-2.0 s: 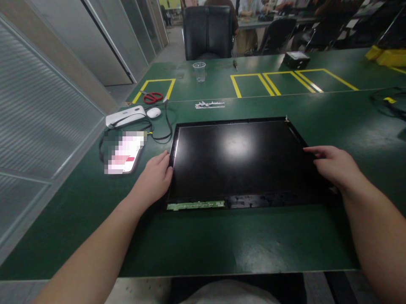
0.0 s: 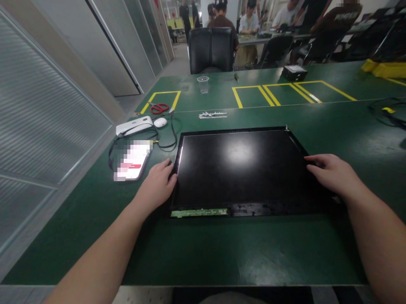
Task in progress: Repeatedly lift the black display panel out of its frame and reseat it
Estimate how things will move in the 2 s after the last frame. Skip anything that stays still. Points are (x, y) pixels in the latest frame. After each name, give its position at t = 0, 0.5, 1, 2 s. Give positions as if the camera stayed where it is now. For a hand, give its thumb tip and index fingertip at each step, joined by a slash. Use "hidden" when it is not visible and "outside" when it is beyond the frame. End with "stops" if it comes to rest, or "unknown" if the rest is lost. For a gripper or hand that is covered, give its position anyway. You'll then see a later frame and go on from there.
left hand: (176, 174)/(177, 166) (172, 165)/(177, 156) (172, 167)/(174, 156) (181, 174)/(183, 157)

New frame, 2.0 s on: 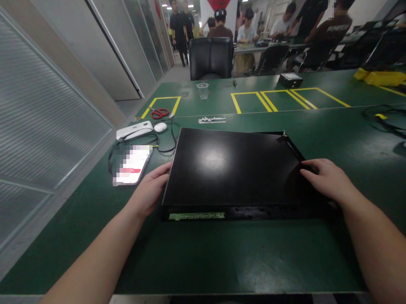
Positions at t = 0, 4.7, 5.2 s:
black display panel: (236, 166) (269, 142) (217, 167)
left hand: (181, 178)/(183, 162) (156, 157)/(170, 154) unknown
right hand: (300, 169)/(299, 166) (362, 155)/(348, 146) (320, 166)/(298, 153)

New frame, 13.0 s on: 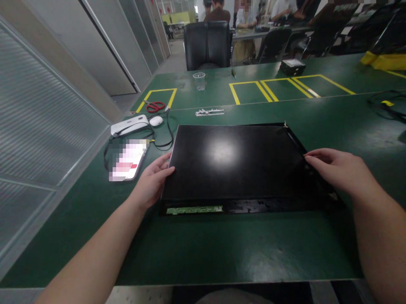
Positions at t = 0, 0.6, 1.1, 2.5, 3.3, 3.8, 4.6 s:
left hand: (178, 169)/(176, 152) (181, 166)/(177, 150) (181, 171)/(177, 155) (181, 175)/(180, 162) stops

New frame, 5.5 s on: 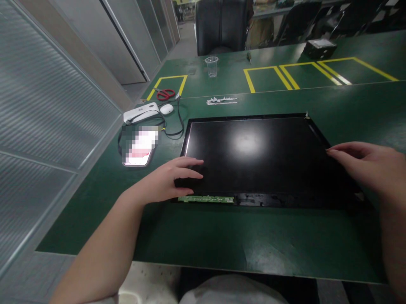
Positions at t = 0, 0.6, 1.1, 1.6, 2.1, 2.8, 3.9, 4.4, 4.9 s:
left hand: (193, 189)/(204, 179) (194, 188)/(207, 182) (193, 187)/(207, 183) (195, 187)/(204, 177) (194, 193)/(196, 162) (193, 190)/(199, 167) (189, 189)/(198, 168) (190, 189)/(198, 170) (193, 181)/(193, 160)

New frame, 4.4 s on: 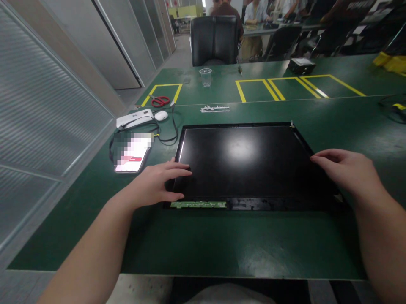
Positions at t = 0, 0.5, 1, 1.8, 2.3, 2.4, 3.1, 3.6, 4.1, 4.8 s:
black display panel: (246, 160) (246, 160) (246, 160) (242, 157) (241, 156) (241, 156) (239, 156) (238, 156) (238, 157) (235, 155)
left hand: (183, 195)/(192, 176) (186, 187)/(187, 166) (180, 169)/(175, 159) (175, 159)/(178, 151) (173, 160)/(175, 148) (173, 159)/(175, 148) (181, 158)/(179, 149) (185, 162)/(178, 150) (185, 164)/(182, 155) (178, 165)/(181, 150)
right hand: (313, 158)/(314, 161) (313, 158)/(313, 159) (318, 156)/(316, 156) (310, 159)/(308, 158) (308, 159)/(306, 160) (308, 159)/(305, 160) (306, 160)/(303, 160) (305, 160)/(303, 161) (305, 161)/(303, 161) (306, 160)/(303, 156)

